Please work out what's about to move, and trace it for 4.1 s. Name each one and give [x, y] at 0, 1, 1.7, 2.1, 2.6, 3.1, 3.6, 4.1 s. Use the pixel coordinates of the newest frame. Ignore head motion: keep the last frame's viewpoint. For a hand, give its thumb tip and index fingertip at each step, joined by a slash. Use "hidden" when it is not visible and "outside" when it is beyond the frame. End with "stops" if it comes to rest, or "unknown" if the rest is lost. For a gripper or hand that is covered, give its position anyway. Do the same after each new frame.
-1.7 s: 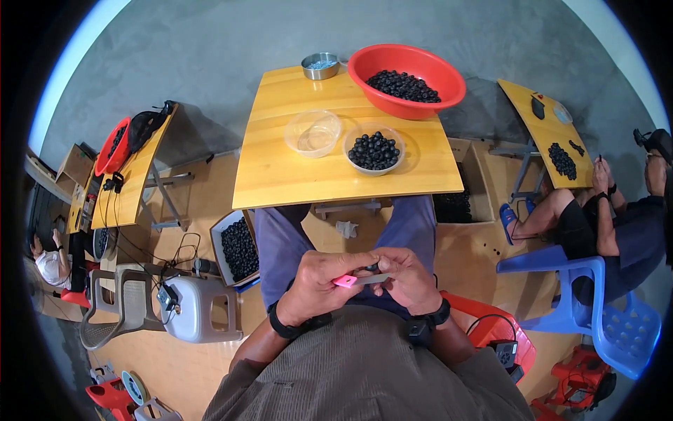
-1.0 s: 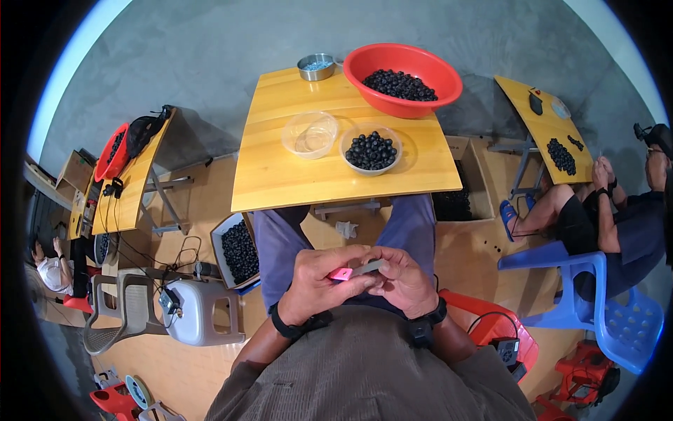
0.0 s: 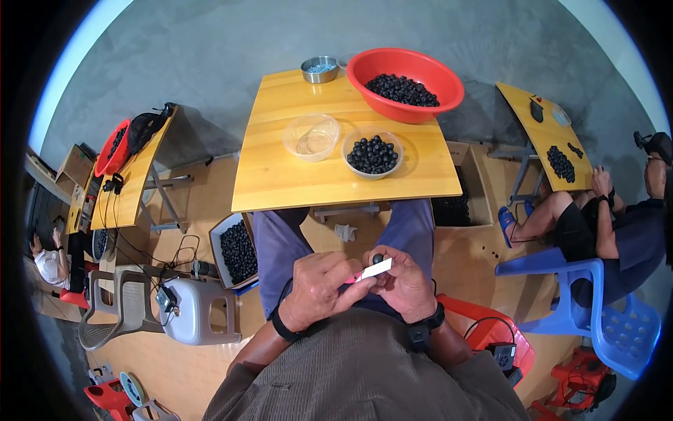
right hand: [389, 264]/[372, 257] [389, 266]/[373, 266] [388, 273]/[371, 273] [383, 274]/[370, 272] [387, 270]/[371, 268] [387, 269]/[370, 267] [388, 270]/[371, 266] [388, 263]/[371, 261]

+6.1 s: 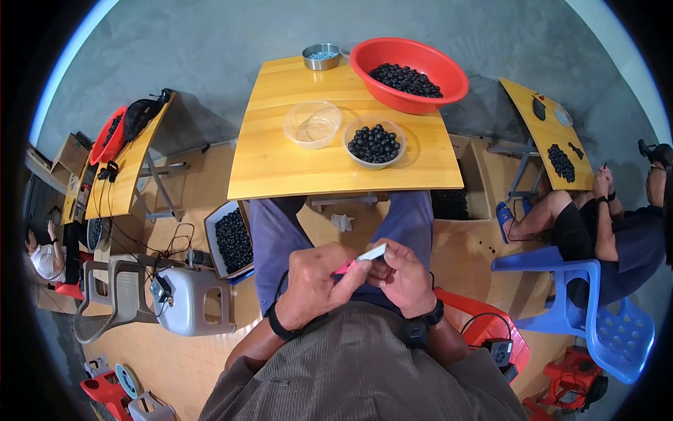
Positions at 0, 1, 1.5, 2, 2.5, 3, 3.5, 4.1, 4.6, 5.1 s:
pink-handled knife: [356, 261] [360, 257] [356, 264] [353, 274] [357, 276] [357, 284] [350, 268] [346, 255] [355, 263] [355, 262]
small black bead: hidden hidden [365, 244] [361, 252] [364, 253] [364, 258] [365, 253] [363, 253] [369, 251] [370, 249]
left hand: [361, 262]/[351, 265] [366, 256]/[367, 240] [362, 258]/[357, 249] [364, 266]/[353, 258] [365, 268]/[356, 260] [366, 275]/[356, 267] [366, 279]/[345, 263] [357, 265]/[341, 259] [362, 268]/[348, 260] [365, 267]/[349, 260]
right hand: [388, 252]/[374, 253] [382, 245]/[368, 241] [377, 246]/[364, 244] [373, 252]/[352, 251] [375, 252]/[353, 247] [375, 258]/[354, 255] [375, 258]/[359, 257] [373, 253]/[357, 253] [381, 256]/[362, 254] [382, 255]/[364, 251]

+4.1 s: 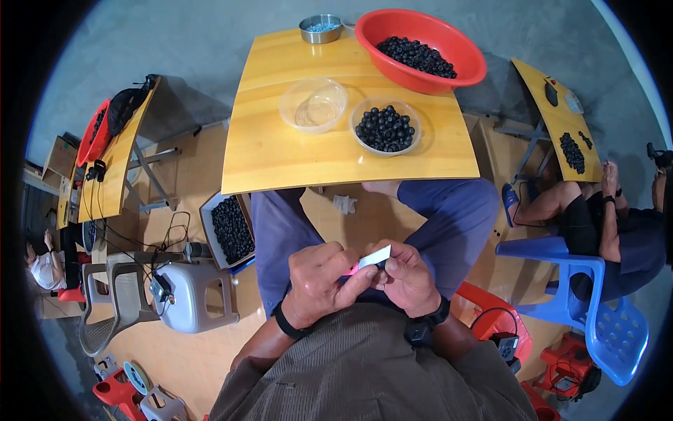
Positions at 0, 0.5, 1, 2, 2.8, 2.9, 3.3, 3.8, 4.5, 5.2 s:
pink-handled knife: [361, 264] [371, 274] [371, 272] [373, 271] [382, 267] [379, 266] [384, 270] [377, 282] [384, 264] [386, 222]
small black bead: [381, 263] [387, 259] [387, 257] [392, 255] hidden hidden hidden hidden [392, 249] [397, 212]
left hand: [373, 275]/[355, 268] [379, 279]/[363, 270] [382, 278]/[365, 270] [383, 277]/[366, 271] [386, 273]/[365, 274] [389, 271]/[366, 273] [390, 274]/[389, 248] [373, 278]/[385, 262] [386, 265]/[388, 248] [394, 222]/[405, 203]
right hand: [392, 263]/[373, 262] [400, 266]/[378, 261] [401, 263]/[380, 258] [404, 259]/[382, 258] [407, 257]/[390, 248] [408, 255]/[392, 246] [415, 239]/[396, 231] [397, 255]/[381, 245] [404, 251]/[388, 244] [412, 210]/[390, 209]

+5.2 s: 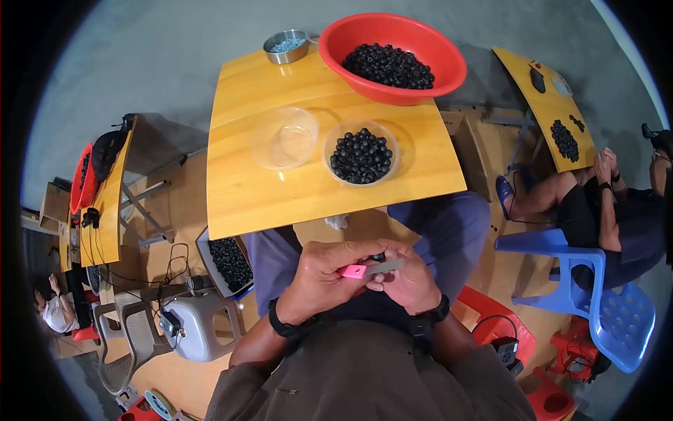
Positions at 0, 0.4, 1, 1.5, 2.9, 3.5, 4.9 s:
pink-handled knife: [366, 270] [367, 266] [364, 275] [359, 280] [333, 253] [347, 261] [338, 251]
left hand: [374, 268]/[384, 250] [381, 271]/[385, 245] [365, 271]/[378, 249] [366, 278]/[364, 261] [343, 257]/[333, 252] [359, 268]/[345, 260] [349, 256]/[340, 251]
right hand: [393, 252]/[371, 253] [396, 255]/[370, 252] [387, 251]/[370, 249] [383, 249]/[364, 246] [379, 262]/[359, 255] [375, 256]/[357, 249] [377, 250]/[358, 245]

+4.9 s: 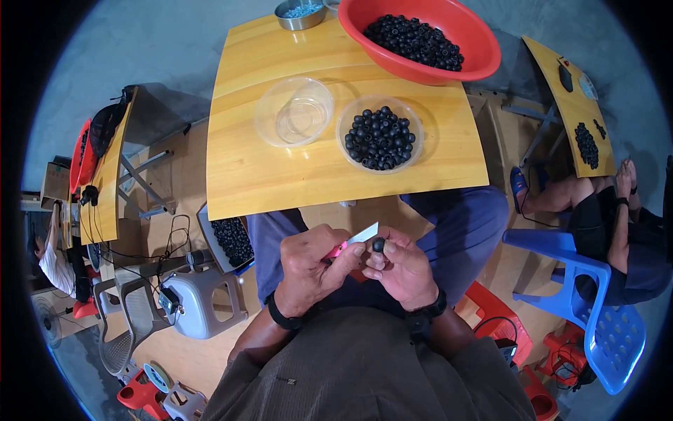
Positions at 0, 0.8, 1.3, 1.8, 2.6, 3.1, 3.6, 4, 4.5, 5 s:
pink-handled knife: [348, 244] [357, 246] [350, 238] [349, 242] [345, 250] [345, 252] [348, 221] [357, 268] [360, 316] [366, 359]
small black bead: hidden hidden hidden hidden hidden [389, 106] [373, 217] [374, 254] [377, 302] [384, 335]
left hand: [360, 250]/[350, 243] [368, 253]/[358, 247] [359, 240]/[349, 241] [356, 246]/[350, 249] [349, 254]/[341, 258] [349, 258]/[342, 261] [362, 230]/[361, 197] [367, 272]/[374, 244] [368, 311]/[373, 298] [362, 341]/[379, 347]
right hand: [391, 244]/[370, 237] [392, 245]/[374, 239] [393, 241]/[376, 239] [476, 47]/[448, 54] [378, 121]/[390, 116] [384, 112]/[389, 108] [378, 223]/[370, 209] [380, 265]/[368, 249] [386, 316]/[367, 295] [393, 345]/[372, 332]

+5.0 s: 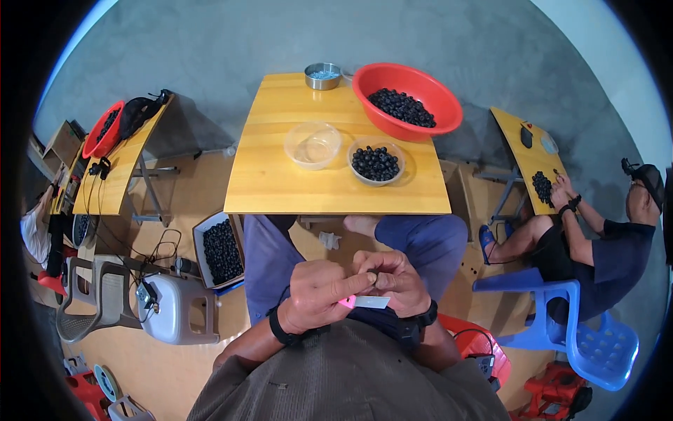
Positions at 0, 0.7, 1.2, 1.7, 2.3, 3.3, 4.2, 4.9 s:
pink-handled knife: [356, 301] [365, 310] [358, 310] [359, 295] [350, 289] [357, 298] [359, 293] [360, 292]
small black bead: [372, 275] [382, 285] [377, 281] [378, 283] hidden [370, 283] [376, 279] [378, 281]
left hand: [353, 290]/[369, 278] [365, 301]/[379, 283] [367, 302]/[367, 291] [370, 303]/[353, 290] [364, 293]/[356, 278] [362, 290]/[368, 277] [369, 304]/[355, 290] [368, 300]/[356, 289]
right hand: [379, 281]/[362, 277] [387, 294]/[371, 288] [386, 287]/[368, 284] [388, 290]/[367, 286] [375, 290]/[364, 280] [376, 282]/[359, 275] [388, 284]/[368, 283] [389, 286]/[370, 284]

